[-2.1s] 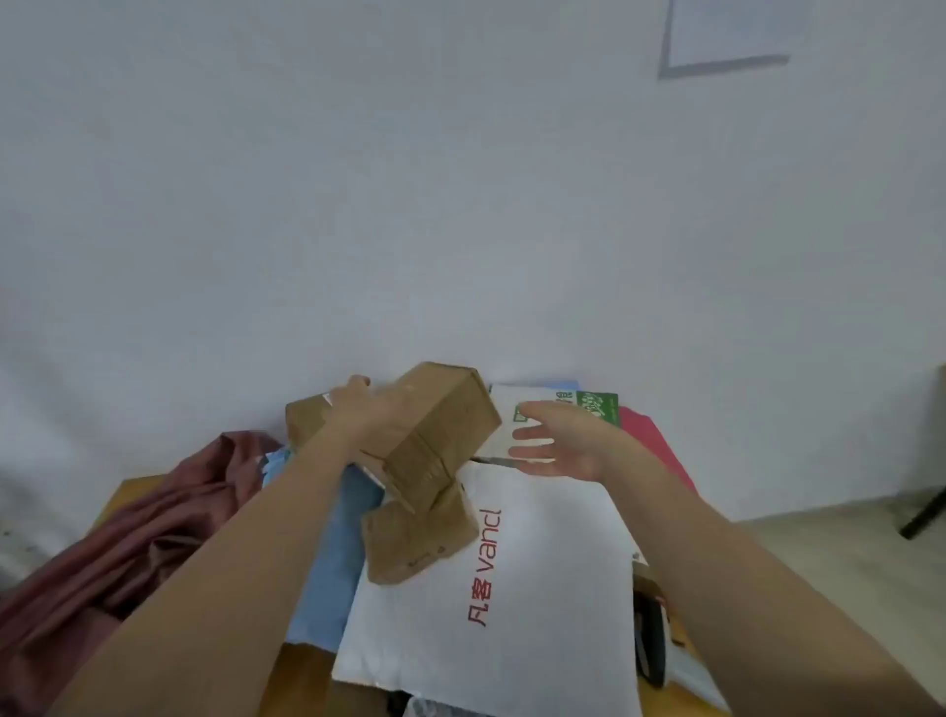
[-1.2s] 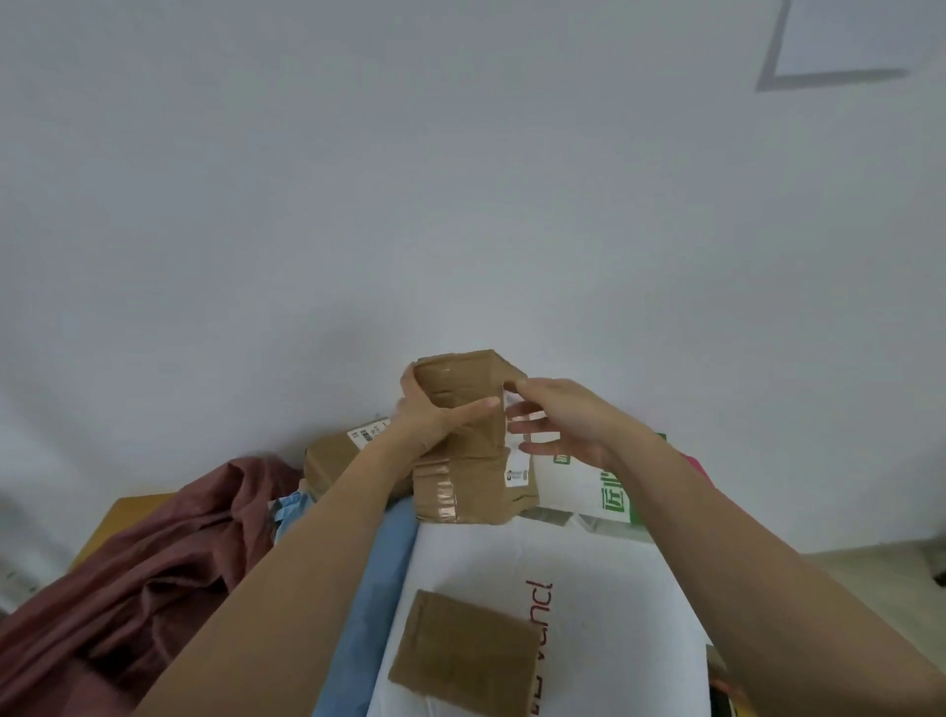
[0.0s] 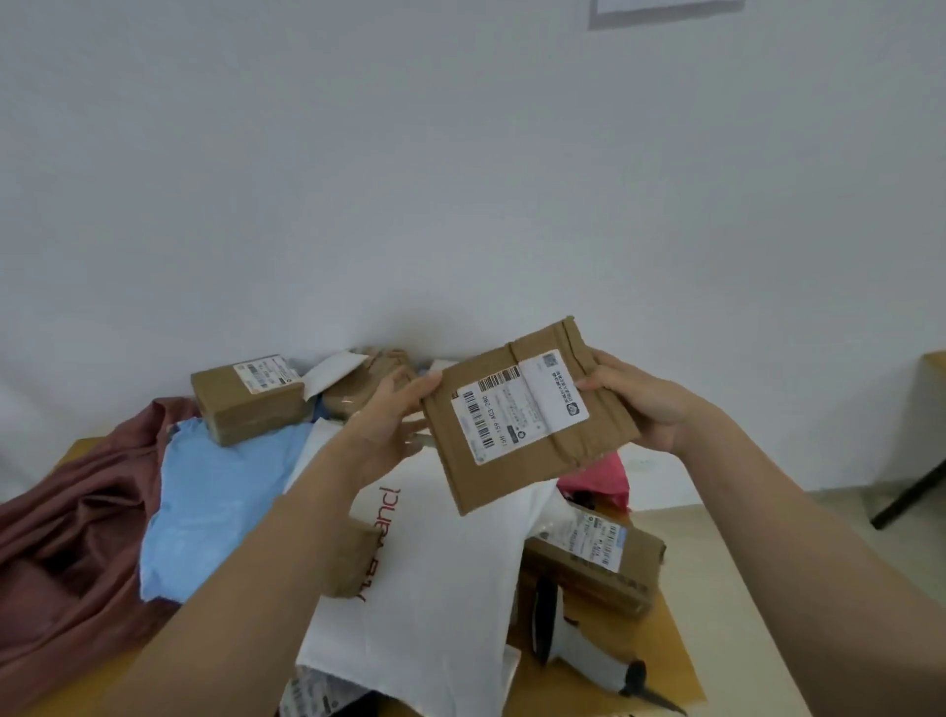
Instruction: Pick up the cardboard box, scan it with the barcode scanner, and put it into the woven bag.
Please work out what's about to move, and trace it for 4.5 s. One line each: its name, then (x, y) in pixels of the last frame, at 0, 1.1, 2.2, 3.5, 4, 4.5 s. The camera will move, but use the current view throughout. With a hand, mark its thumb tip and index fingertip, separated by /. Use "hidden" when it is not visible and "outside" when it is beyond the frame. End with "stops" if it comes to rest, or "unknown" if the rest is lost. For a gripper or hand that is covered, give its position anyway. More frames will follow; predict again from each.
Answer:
large taped cardboard box: (525, 415) (502, 547) (432, 602) outside outside outside
gray corded barcode scanner: (573, 643) (569, 638) (588, 541) outside outside outside
left hand: (446, 379)/(438, 372) (435, 533)/(397, 528) (349, 577)/(322, 570) outside outside outside
right hand: (568, 384)/(547, 353) (574, 636)/(588, 642) (585, 573)/(602, 589) outside outside outside

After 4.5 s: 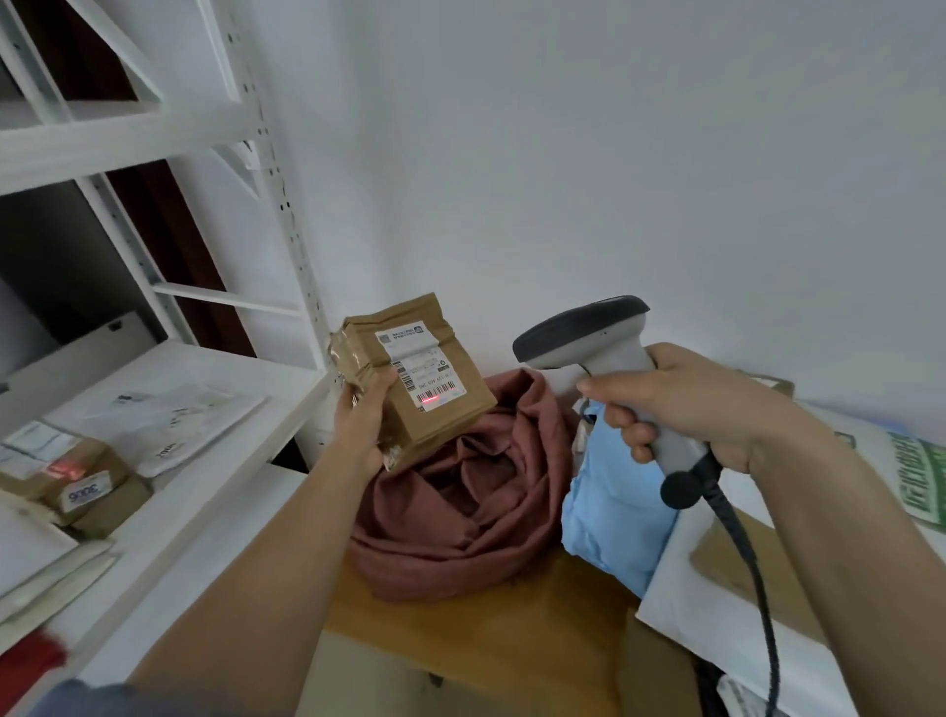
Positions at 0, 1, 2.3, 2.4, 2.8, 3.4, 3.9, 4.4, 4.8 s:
large taped cardboard box: (414, 377) (475, 444) (553, 398) stops
small cardboard box with red sticker: hidden hidden (667, 333) (671, 317) (679, 285) (644, 293) (559, 303) (528, 315) (510, 377)
gray corded barcode scanner: (613, 370) (646, 364) (814, 325) (800, 311) (740, 297) (734, 285) (720, 272) (725, 264) (686, 297)
left hand: (398, 371)/(383, 369) (453, 438)/(442, 439) (669, 358)/(601, 312) (673, 334)/(607, 309) (691, 317)/(610, 300) (615, 326)/(600, 318) (553, 324)/(536, 319) (527, 333)/(510, 327) (512, 381)/(489, 378)
right hand: (572, 388)/(594, 406) (616, 361)/(623, 371) (776, 326)/(782, 335) (761, 307)/(766, 313) (696, 273)/(710, 287) (702, 275)/(703, 287) (696, 257)/(684, 281) (712, 250)/(691, 279) (661, 281)/(654, 308)

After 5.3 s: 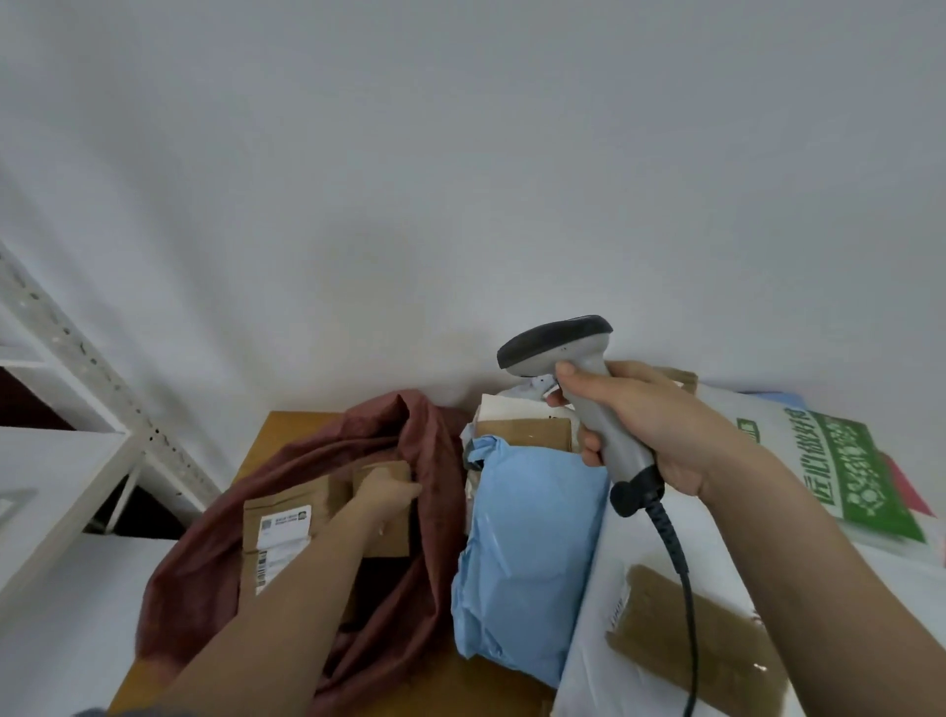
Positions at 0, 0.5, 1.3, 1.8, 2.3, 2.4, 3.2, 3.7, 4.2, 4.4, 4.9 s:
light blue plastic mailer: (529, 554) (532, 556) (524, 405) (579, 347) (629, 369) (636, 382) (439, 323) (443, 353) (399, 388) (383, 401) (345, 435)
gray corded barcode scanner: (582, 381) (642, 378) (624, 317) (626, 305) (692, 275) (695, 277) (637, 301) (606, 320) (616, 333) (619, 334) (579, 344)
left hand: (424, 487)/(415, 494) (506, 481)/(490, 483) (458, 322)/(456, 322) (518, 280)/(520, 267) (484, 294)/(464, 309) (499, 318)/(503, 359) (403, 349)/(401, 320) (392, 318)/(389, 325) (351, 327)/(346, 336) (338, 339)/(332, 348) (303, 368)/(297, 379)
right hand: (547, 362)/(543, 387) (613, 353)/(607, 382) (571, 330)/(595, 327) (555, 336)/(608, 301) (626, 300)/(642, 294) (634, 308)/(651, 310) (618, 280)/(589, 302) (580, 319)/(562, 338) (606, 337)/(563, 346) (615, 337)/(569, 351) (573, 355)/(543, 370)

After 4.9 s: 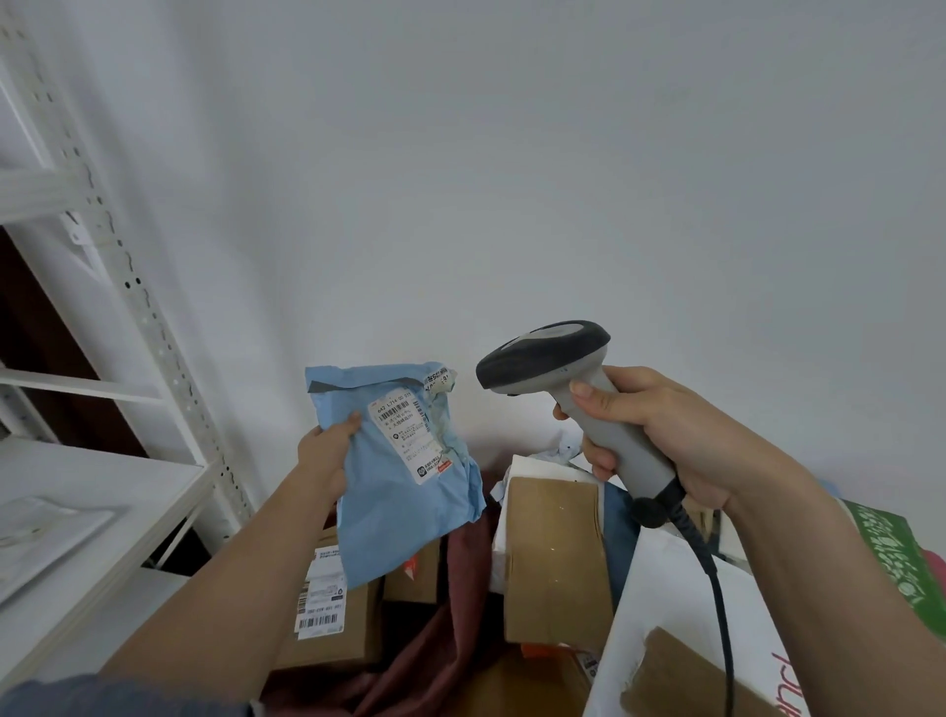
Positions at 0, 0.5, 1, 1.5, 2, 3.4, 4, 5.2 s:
light blue plastic mailer: (396, 466) (354, 543) (370, 540) (365, 549) (382, 553) stops
flat cardboard box: (557, 562) (557, 562) (557, 562) (557, 562) (555, 560) (572, 344) (592, 342) (477, 478)
gray corded barcode scanner: (573, 389) (531, 409) (562, 433) (586, 417) (659, 443) (719, 391) (735, 394) (632, 449)
left hand: (365, 414)/(358, 424) (337, 489)/(302, 506) (414, 537)/(390, 494) (377, 505)/(374, 496) (542, 550)/(508, 529) (540, 395)/(566, 381) (460, 366)/(478, 364) (439, 388)/(427, 427)
right hand: (566, 393)/(550, 409) (512, 398)/(507, 420) (542, 422)/(541, 441) (566, 404)/(562, 429) (640, 432)/(635, 448) (662, 365)/(683, 388) (678, 385)/(701, 392) (626, 450)/(598, 464)

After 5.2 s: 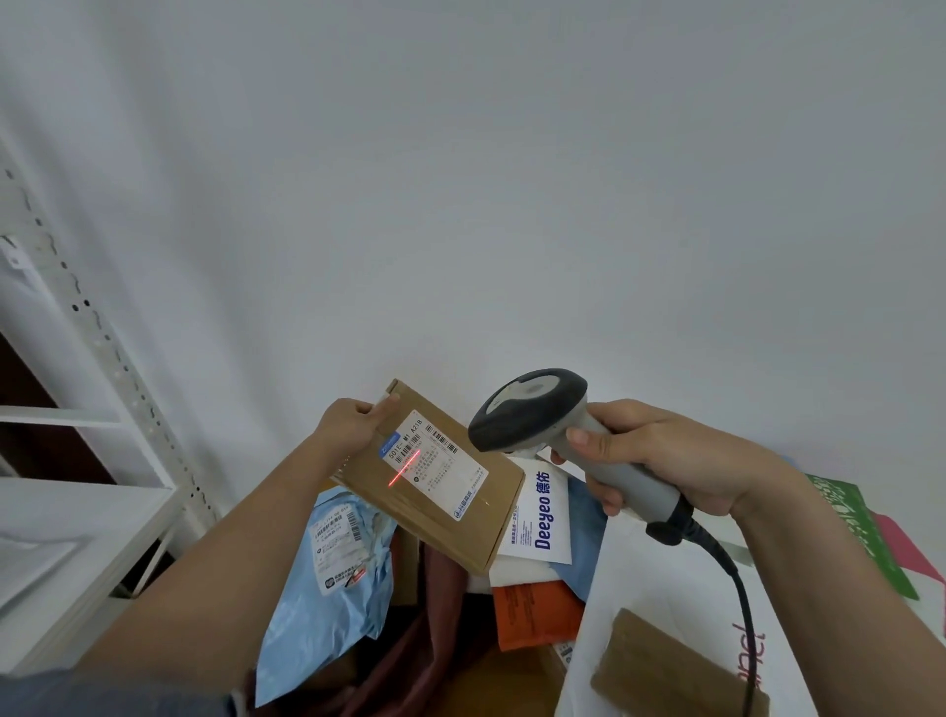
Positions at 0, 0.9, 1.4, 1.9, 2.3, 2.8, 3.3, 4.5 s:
flat cardboard box: (432, 476) (351, 485) (341, 519) (352, 505) (386, 509) stops
white Deeyeo envelope: (537, 513) (537, 513) (537, 513) (537, 513) (520, 506) (508, 490) (490, 434) (524, 359)
gray corded barcode scanner: (569, 436) (525, 422) (492, 440) (552, 430) (637, 446) (658, 434) (626, 397) (664, 379)
left hand: (398, 391)/(390, 431) (283, 457)/(284, 483) (355, 557)/(331, 511) (413, 504)/(402, 479) (506, 513)/(483, 493) (477, 485)/(474, 480) (422, 418)/(443, 412) (489, 402)/(487, 391)
right hand: (559, 437)/(542, 453) (511, 419)/(496, 438) (474, 436)/(475, 456) (539, 422)/(532, 440) (626, 437)/(611, 448) (642, 421)/(631, 443) (596, 383)/(600, 401) (624, 380)/(639, 381)

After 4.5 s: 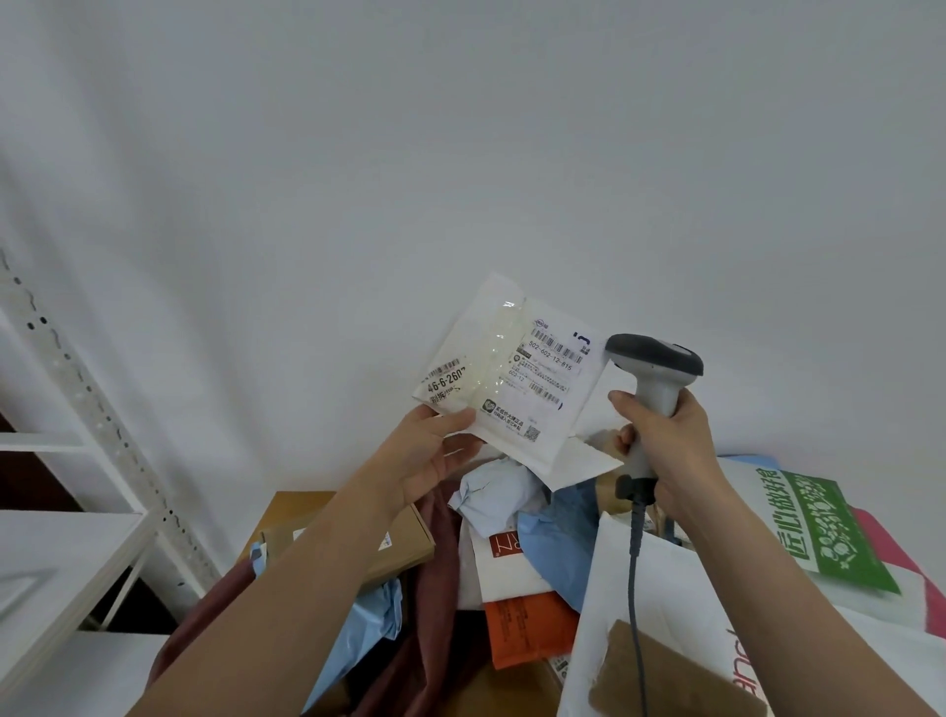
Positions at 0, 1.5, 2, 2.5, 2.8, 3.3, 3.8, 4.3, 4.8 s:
white Deeyeo envelope: (511, 370) (405, 380) (369, 403) (323, 563) (338, 564) (329, 561) stops
gray corded barcode scanner: (653, 387) (596, 384) (540, 385) (462, 429) (470, 435) (564, 443) (629, 465) (527, 476) (501, 495)
left hand: (477, 415)/(475, 404) (411, 435)/(395, 420) (374, 461)/(363, 444) (271, 563)/(256, 558) (286, 567)/(253, 564) (421, 503)/(420, 498) (451, 527)/(453, 521) (445, 522)/(446, 517) (423, 533)/(423, 533)
right hand: (614, 390)/(628, 390) (581, 371)/(557, 390) (534, 375)/(502, 389) (440, 422)/(437, 437) (447, 428)/(448, 443) (546, 446)/(547, 454) (610, 498)/(646, 458) (525, 514)/(534, 467) (500, 544)/(516, 492)

